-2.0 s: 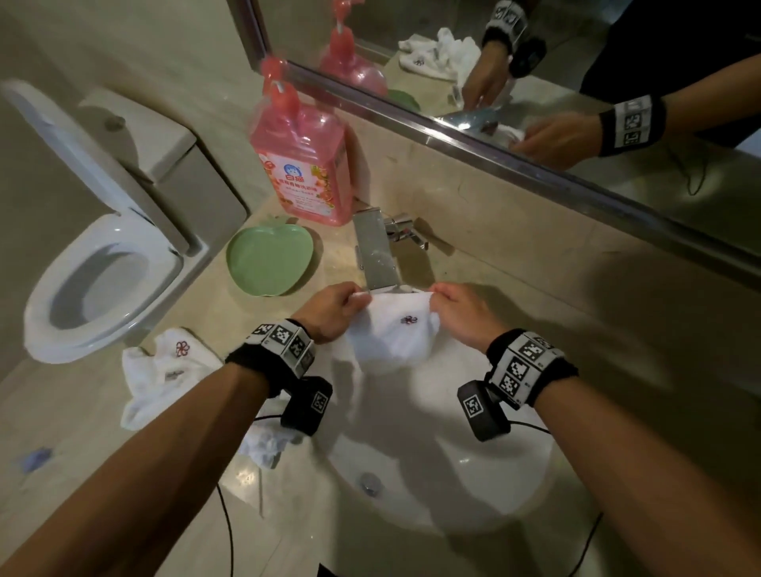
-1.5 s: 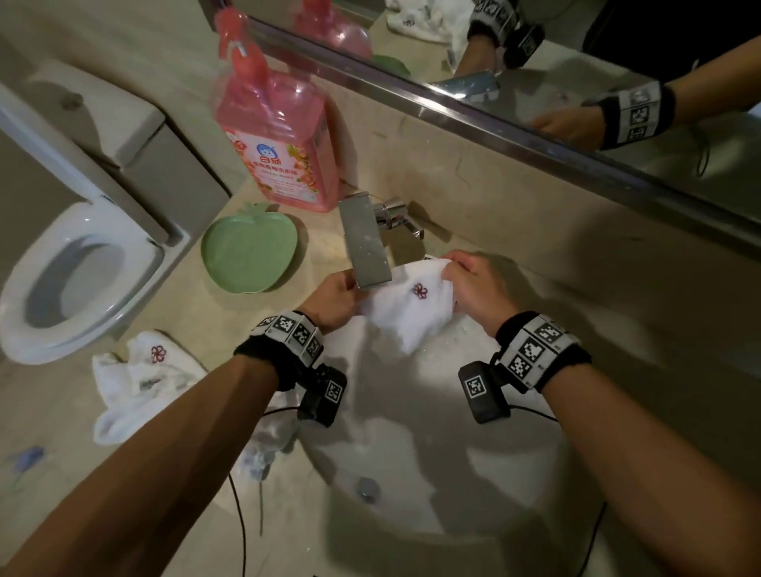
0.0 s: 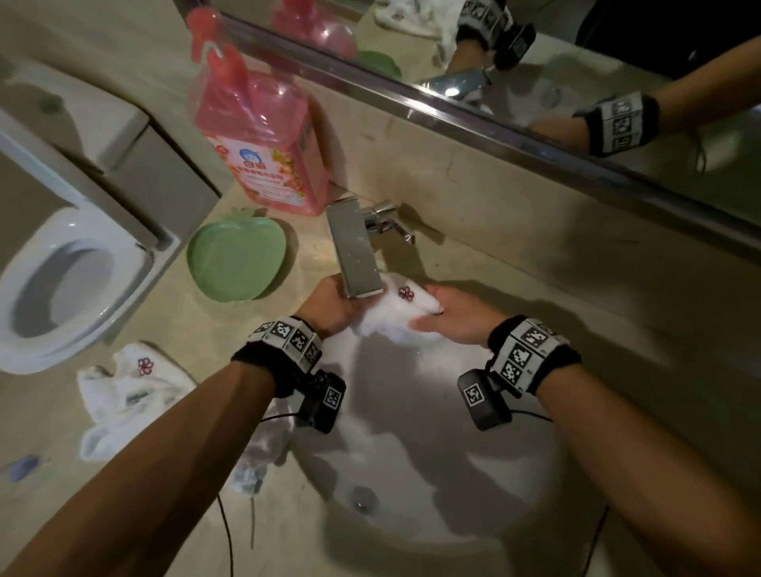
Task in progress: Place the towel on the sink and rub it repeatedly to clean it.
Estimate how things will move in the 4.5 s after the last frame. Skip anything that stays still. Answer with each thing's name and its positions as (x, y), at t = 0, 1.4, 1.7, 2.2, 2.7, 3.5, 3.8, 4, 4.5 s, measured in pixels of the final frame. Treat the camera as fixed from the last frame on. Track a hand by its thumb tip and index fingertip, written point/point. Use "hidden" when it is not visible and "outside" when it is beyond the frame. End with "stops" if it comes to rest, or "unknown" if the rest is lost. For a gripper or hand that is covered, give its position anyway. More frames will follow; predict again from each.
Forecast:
small white towel with red flower: (396, 312) (393, 315) (357, 318) (342, 316) (396, 312) (343, 315) (348, 318) (368, 315) (397, 313)
left hand: (383, 290)/(382, 284) (368, 293)/(365, 281) (328, 290)/(329, 290) (319, 322)/(319, 307) (359, 299)/(371, 285) (326, 337)/(318, 302) (323, 319)/(324, 308) (344, 299)/(333, 292) (391, 341)/(381, 311)
right hand: (407, 322)/(412, 298) (418, 298)/(423, 285) (376, 303)/(375, 287) (356, 301)/(356, 293) (413, 277)/(414, 274) (359, 315)/(349, 298) (359, 294)/(354, 277) (387, 303)/(383, 269) (405, 316)/(404, 285)

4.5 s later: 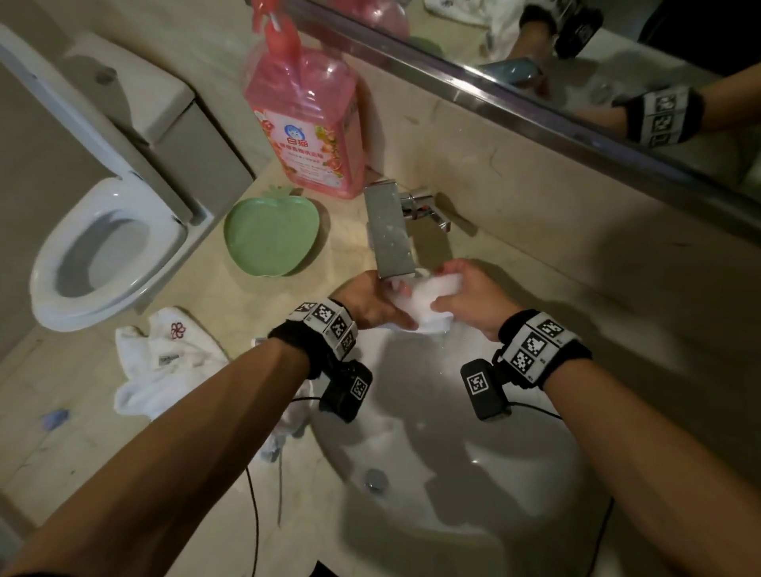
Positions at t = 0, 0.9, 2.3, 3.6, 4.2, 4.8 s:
small white towel with red flower: (424, 301) (394, 305) (388, 309) (374, 319) (422, 307) (385, 297)
left hand: (417, 328)/(408, 298) (378, 269)/(381, 297) (378, 306)/(375, 295) (343, 331)/(336, 311) (407, 284)/(407, 276) (363, 307)/(366, 282)
right hand: (432, 305)/(433, 273) (410, 280)/(410, 282) (395, 274)/(390, 280) (389, 279)/(380, 270) (437, 293)/(444, 278) (392, 303)/(392, 284)

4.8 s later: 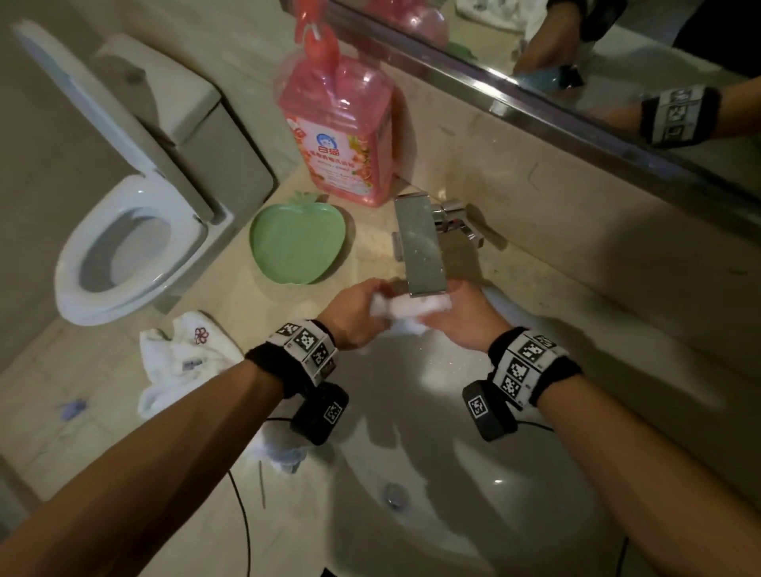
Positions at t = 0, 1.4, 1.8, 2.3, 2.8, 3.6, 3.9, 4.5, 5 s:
small white towel with red flower: (410, 310) (422, 316) (400, 313) (433, 314) (438, 322) (431, 308) (413, 314) (432, 313) (423, 310)
left hand: (388, 320)/(391, 294) (398, 294)/(385, 305) (400, 312)/(399, 329) (426, 352)/(422, 311) (432, 303)/(432, 292) (447, 319)/(439, 301) (411, 332)/(395, 315) (426, 337)/(423, 296) (422, 306)/(417, 299)
right hand: (418, 317)/(417, 296) (441, 297)/(450, 283) (390, 334)/(392, 309) (445, 333)/(438, 305) (421, 349)/(427, 321) (426, 324)/(428, 293) (416, 326)/(407, 305) (435, 329)/(443, 294) (428, 308)/(435, 302)

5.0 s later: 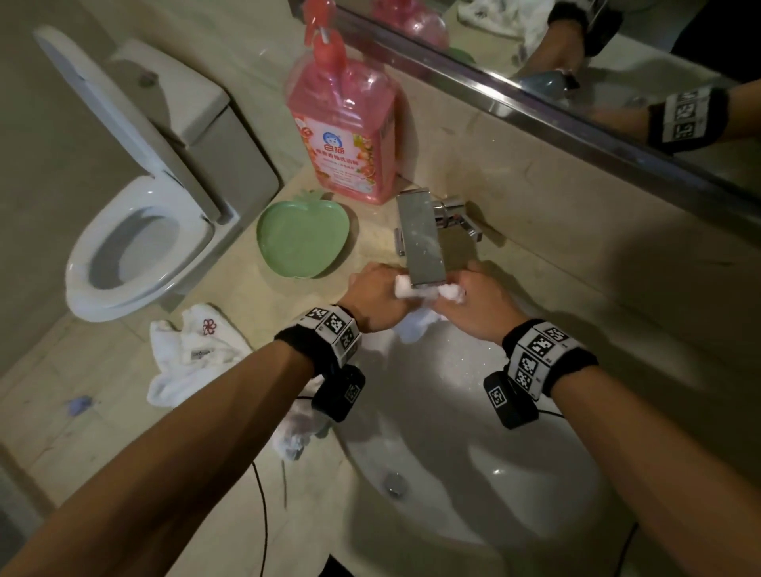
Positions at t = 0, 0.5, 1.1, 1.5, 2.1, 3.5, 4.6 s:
small white towel with red flower: (423, 302) (395, 307) (427, 320) (433, 304) (436, 305) (414, 302) (420, 305)
left hand: (423, 298)/(418, 292) (381, 288)/(369, 284) (418, 339)/(417, 304) (408, 306)/(404, 278) (437, 350)/(432, 326) (406, 308)/(398, 262) (419, 294)/(392, 278)
right hand: (428, 300)/(436, 295) (418, 309)/(411, 301) (471, 308)/(438, 306) (436, 319)/(443, 283) (438, 321)/(440, 295) (405, 317)/(407, 295) (426, 304)/(443, 298)

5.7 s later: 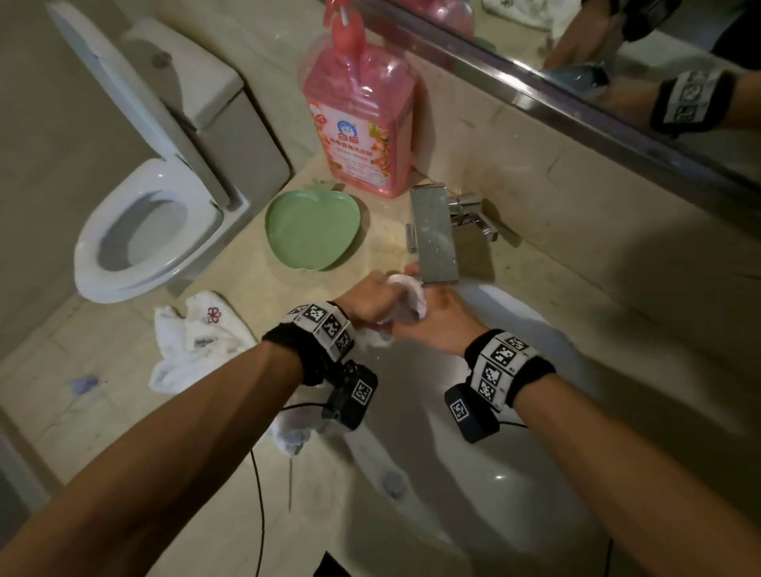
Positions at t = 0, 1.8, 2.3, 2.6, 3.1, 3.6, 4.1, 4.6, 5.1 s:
small white towel with red flower: (405, 300) (450, 302) (413, 310) (404, 302) (447, 318) (442, 304) stops
left hand: (409, 297)/(420, 306) (439, 311)/(437, 289) (401, 303)/(410, 277) (398, 293)/(392, 271) (428, 284)/(418, 272) (431, 305)/(444, 280) (429, 325)/(430, 302) (440, 305)/(430, 301) (449, 299)/(443, 300)
right hand: (385, 328)/(395, 293) (447, 311)/(451, 298) (416, 311)/(415, 313) (412, 306)/(410, 280) (449, 295)/(469, 289) (452, 297)/(453, 266) (459, 324)/(458, 299) (428, 318)/(435, 298) (443, 307)/(445, 297)

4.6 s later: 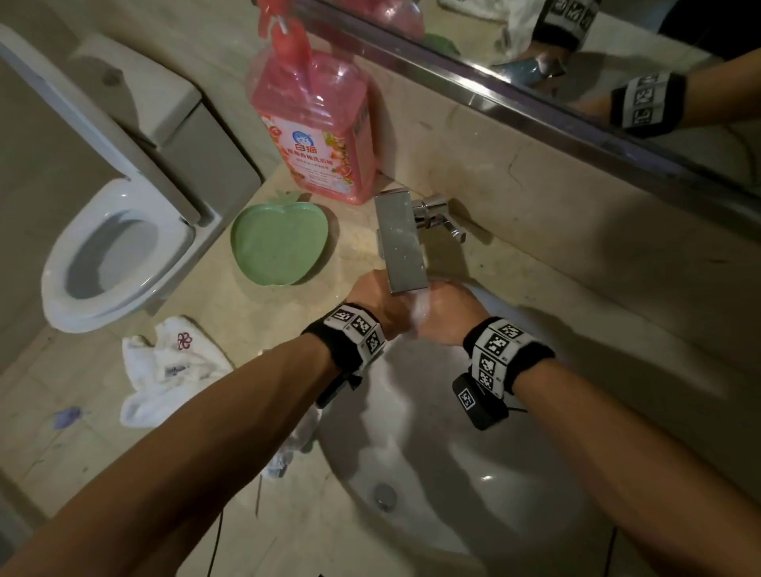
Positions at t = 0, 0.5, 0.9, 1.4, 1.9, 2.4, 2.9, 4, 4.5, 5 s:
small white towel with red flower: (420, 309) (423, 307) (421, 309) (403, 319) (421, 314) (417, 314) (408, 327) (395, 306) (422, 307) (424, 303)
left hand: (416, 310)/(406, 306) (424, 304)/(418, 305) (403, 309)/(396, 263) (392, 307)/(380, 285) (396, 286)/(385, 272) (386, 307)/(396, 271) (360, 323)/(389, 318) (389, 336)/(390, 307) (431, 306)/(417, 304) (421, 317)/(413, 290)
right hand: (405, 324)/(412, 302) (420, 312)/(422, 301) (395, 320)/(407, 281) (402, 314)/(410, 285) (432, 301)/(441, 287) (450, 301)/(430, 286) (447, 314)/(420, 316) (397, 315)/(390, 283) (411, 330)/(421, 307) (419, 321)/(428, 304)

